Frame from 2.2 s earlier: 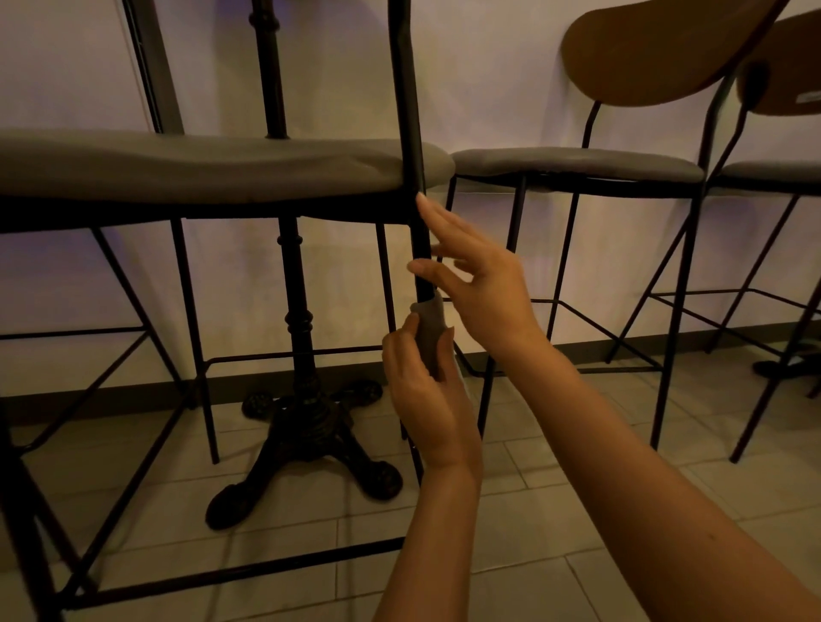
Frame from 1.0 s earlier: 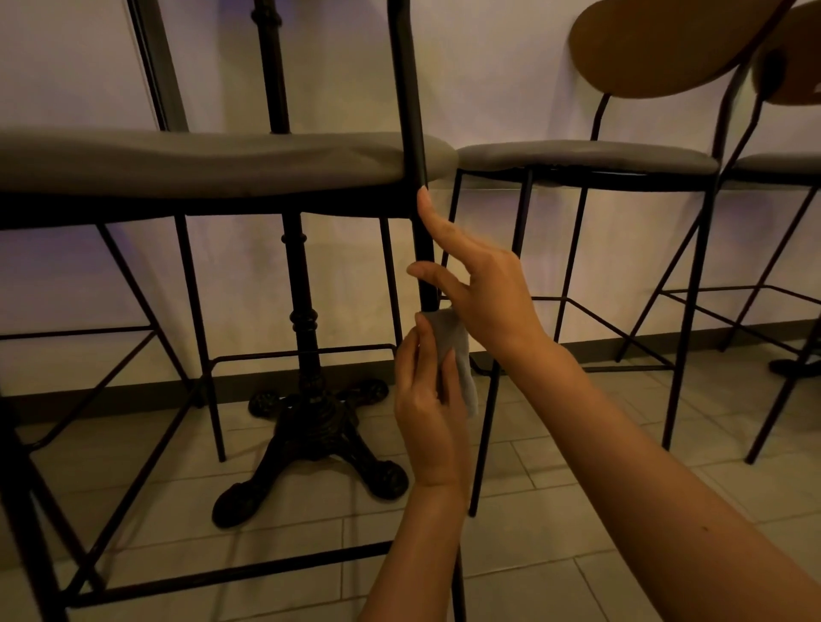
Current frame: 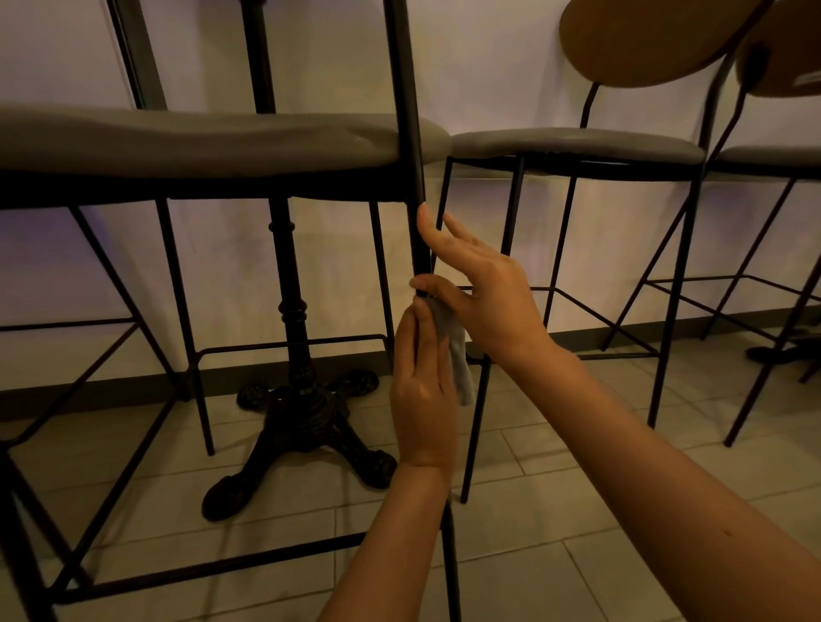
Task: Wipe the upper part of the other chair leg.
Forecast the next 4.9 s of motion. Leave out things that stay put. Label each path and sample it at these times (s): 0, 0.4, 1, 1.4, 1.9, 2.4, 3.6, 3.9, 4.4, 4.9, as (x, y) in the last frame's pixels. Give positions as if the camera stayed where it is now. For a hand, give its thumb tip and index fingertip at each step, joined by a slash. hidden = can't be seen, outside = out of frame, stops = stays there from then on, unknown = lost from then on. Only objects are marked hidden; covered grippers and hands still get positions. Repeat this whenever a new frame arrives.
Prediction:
gray cleaning cloth: (455, 349) (449, 380) (452, 326) (448, 316) (453, 363) (457, 391) (440, 390) (412, 408) (412, 413) (413, 414)
left hand: (445, 334)/(418, 299) (430, 359)/(414, 331) (448, 314)/(425, 272) (418, 306)/(412, 274) (450, 359)/(420, 323) (452, 385)/(427, 348) (417, 399)/(432, 363) (416, 344)/(396, 286) (429, 317)/(399, 245) (436, 329)/(418, 252)
right hand: (417, 277)/(424, 205) (416, 269)/(420, 204) (443, 237)/(422, 203) (435, 250)/(424, 207) (424, 265)/(430, 199) (424, 276)/(430, 216) (416, 440)/(445, 386) (429, 411)/(445, 363) (433, 419)/(434, 373) (430, 416)/(439, 368)

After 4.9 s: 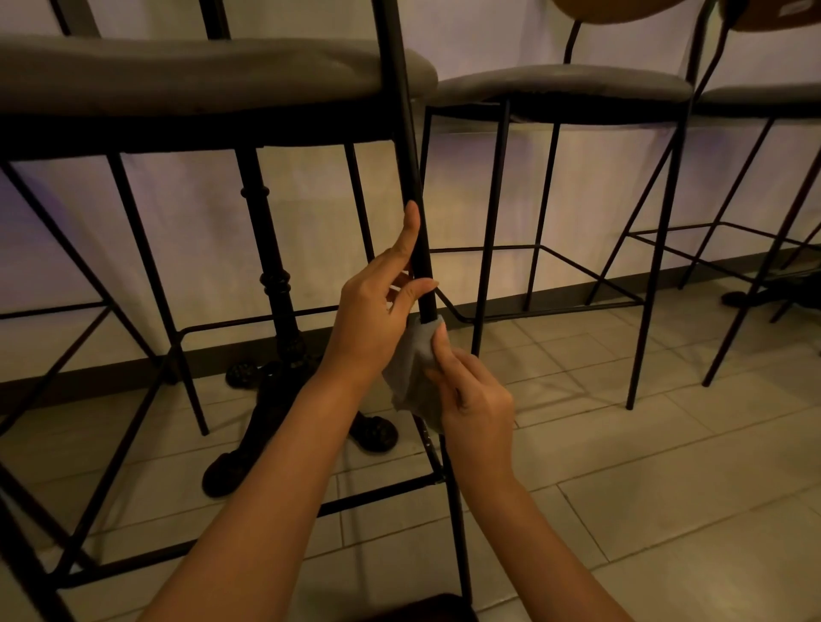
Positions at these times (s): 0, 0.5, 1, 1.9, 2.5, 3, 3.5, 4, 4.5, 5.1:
gray cleaning cloth: (414, 369) (416, 357) (428, 407) (419, 426) (421, 424) (424, 431) (429, 449) (432, 463) (435, 494) (438, 498)
left hand: (434, 278)/(411, 194) (427, 277)/(388, 203) (433, 293)/(407, 219) (436, 302)/(400, 232) (438, 303)/(406, 237) (431, 305)/(397, 242) (440, 308)/(412, 245) (444, 346)/(420, 285) (447, 352)/(420, 298) (449, 354)/(421, 301)
right hand: (431, 370)/(437, 321) (428, 345)/(443, 290) (434, 397)/(440, 355) (439, 411)/(439, 371) (433, 413)/(445, 372) (439, 412)/(441, 384) (443, 428)/(443, 406) (446, 439)/(444, 417) (445, 470)/(448, 448) (450, 479)/(450, 458)

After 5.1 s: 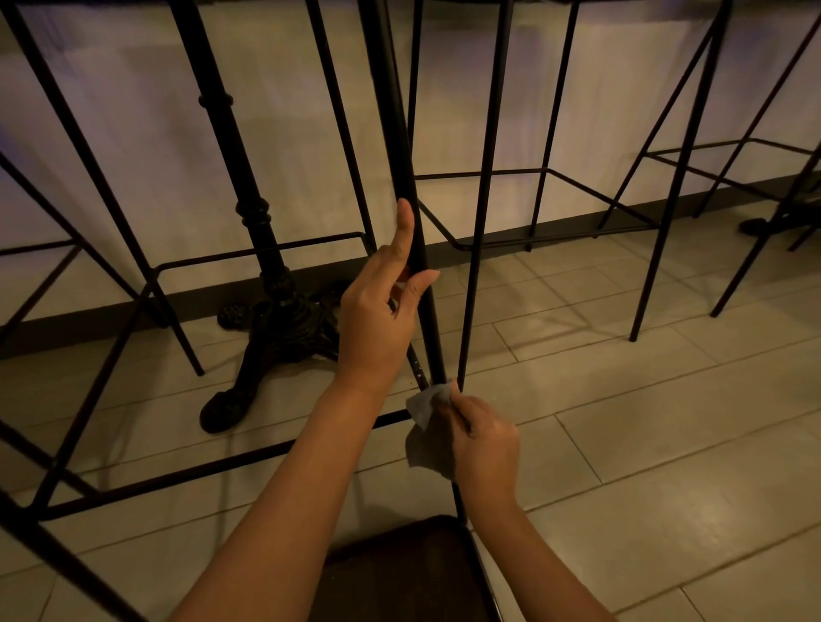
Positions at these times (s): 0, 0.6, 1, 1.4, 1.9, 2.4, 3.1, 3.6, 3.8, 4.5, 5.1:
gray cleaning cloth: (430, 427) (437, 441) (435, 429) (437, 447) (439, 458) (440, 459) (446, 480) (450, 488) (447, 483) (454, 507) (455, 525)
left hand: (435, 267)/(398, 197) (441, 307)/(410, 247) (445, 317)/(415, 263) (444, 327)/(417, 274) (443, 331)/(418, 280) (442, 334)/(418, 285) (444, 349)/(423, 301) (446, 355)/(423, 311) (445, 361)/(422, 316) stops
right hand: (443, 409)/(442, 388) (451, 423)/(447, 398) (447, 412)/(444, 391) (451, 429)/(445, 413) (455, 434)/(446, 426) (450, 441)/(448, 423) (459, 464)/(455, 445) (462, 474)/(458, 453) (459, 470)/(455, 451) (465, 491)/(460, 475) (471, 497)/(463, 493)

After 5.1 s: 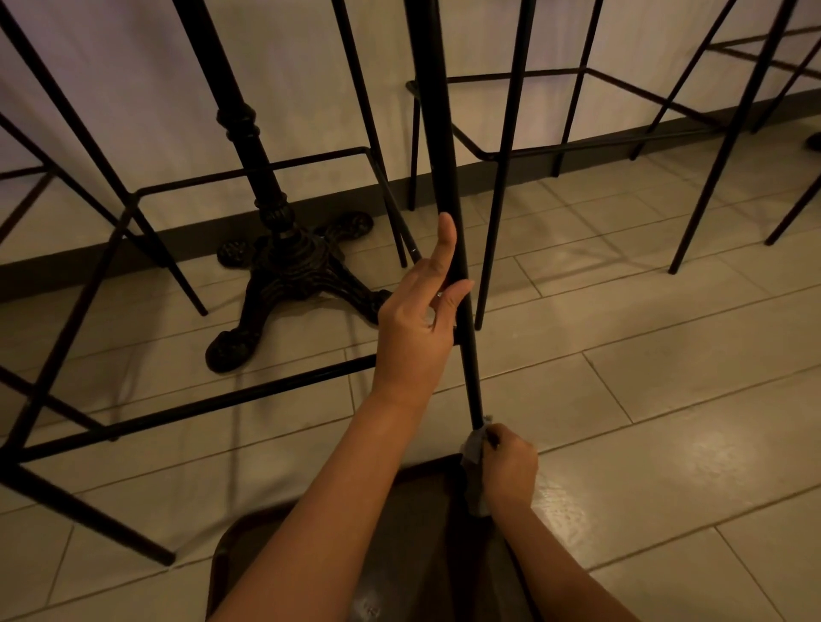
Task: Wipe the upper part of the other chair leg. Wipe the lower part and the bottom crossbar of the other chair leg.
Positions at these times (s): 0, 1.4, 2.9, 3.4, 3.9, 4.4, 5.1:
gray cleaning cloth: (475, 464) (420, 417) (432, 284) (436, 278) (438, 279) (435, 291) (441, 318)
left hand: (469, 281)/(446, 218) (413, 341)/(409, 285) (444, 261)/(428, 238) (419, 240)/(417, 233) (417, 249)/(413, 227) (435, 267)/(431, 240) (446, 298)/(449, 277)
right hand: (492, 436)/(484, 432) (472, 376)/(465, 344) (451, 230)/(467, 144) (453, 247)/(461, 154) (450, 244)/(460, 153) (449, 232)/(465, 151) (447, 232)/(458, 148)

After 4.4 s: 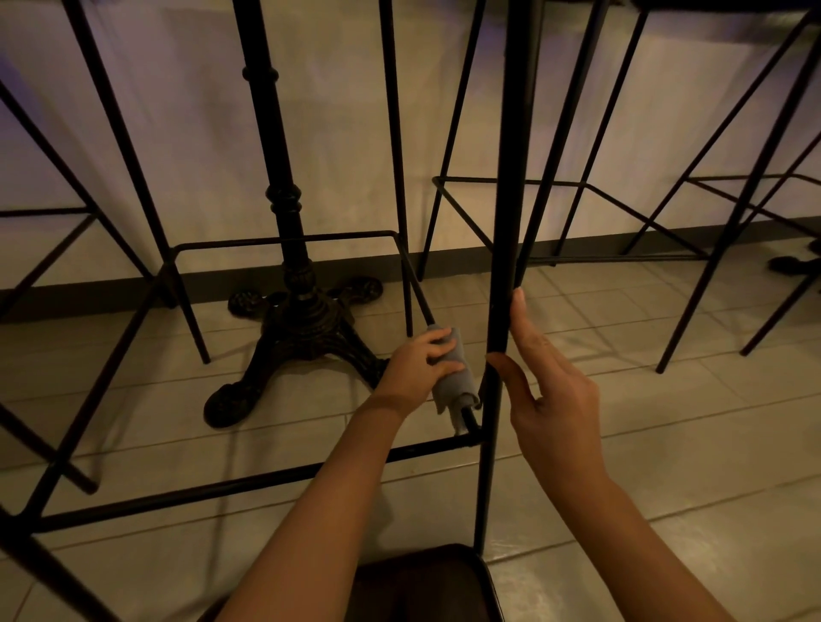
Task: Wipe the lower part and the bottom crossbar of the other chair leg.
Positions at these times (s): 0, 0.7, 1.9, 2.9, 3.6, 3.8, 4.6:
gray cleaning cloth: (455, 382) (463, 412) (456, 411) (438, 407) (424, 415) (427, 411) (342, 434)
left hand: (459, 361)/(456, 333) (470, 394)/(472, 373) (455, 422)/(469, 435) (461, 457)/(461, 425) (444, 454)/(445, 429) (438, 460)/(445, 434) (351, 456)/(356, 445)
right hand: (495, 354)/(516, 292) (493, 354)/(513, 291) (490, 354)/(516, 289) (503, 366)/(521, 303) (484, 390)/(499, 325) (477, 385)/(499, 325) (467, 461)/(507, 386)

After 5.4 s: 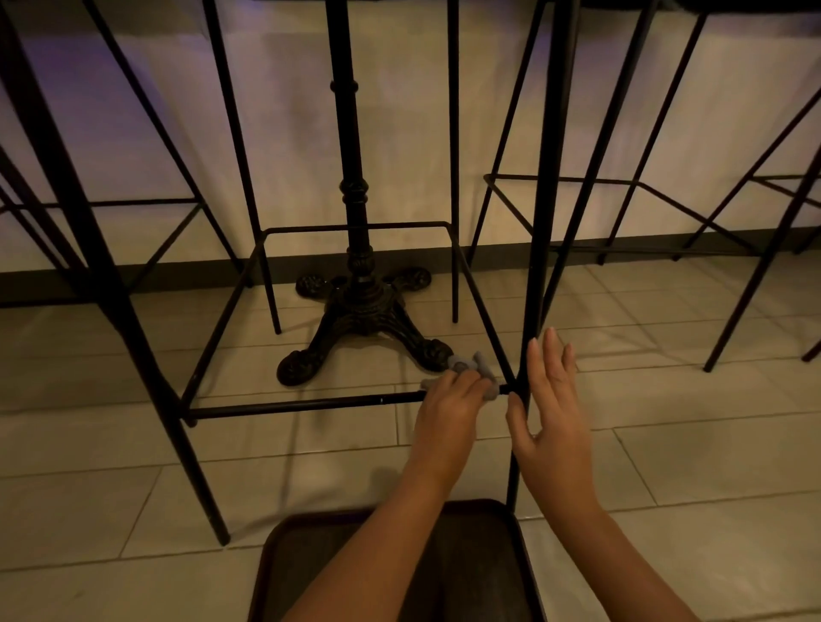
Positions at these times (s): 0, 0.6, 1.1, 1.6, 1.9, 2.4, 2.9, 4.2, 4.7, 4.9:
gray cleaning cloth: (468, 372) (421, 406) (404, 409) (357, 409) (353, 449) (482, 413) (425, 425) (316, 433) (277, 439) (265, 433)
left hand: (482, 403)/(492, 386) (409, 361)/(415, 340) (327, 402)/(328, 391) (311, 395)/(320, 389) (312, 395)/(319, 389) (330, 413)/(325, 391) (305, 404)/(320, 388) (272, 415)/(286, 393) (236, 414)/(250, 390) (219, 417)/(227, 388)
right hand: (512, 390)/(540, 337) (431, 401)/(423, 359) (419, 403)/(402, 377) (365, 425)/(358, 407) (365, 452)/(353, 442) (498, 422)/(489, 383) (435, 428)/(429, 396) (328, 428)/(320, 399) (280, 406)/(271, 395) (262, 396)/(257, 378)

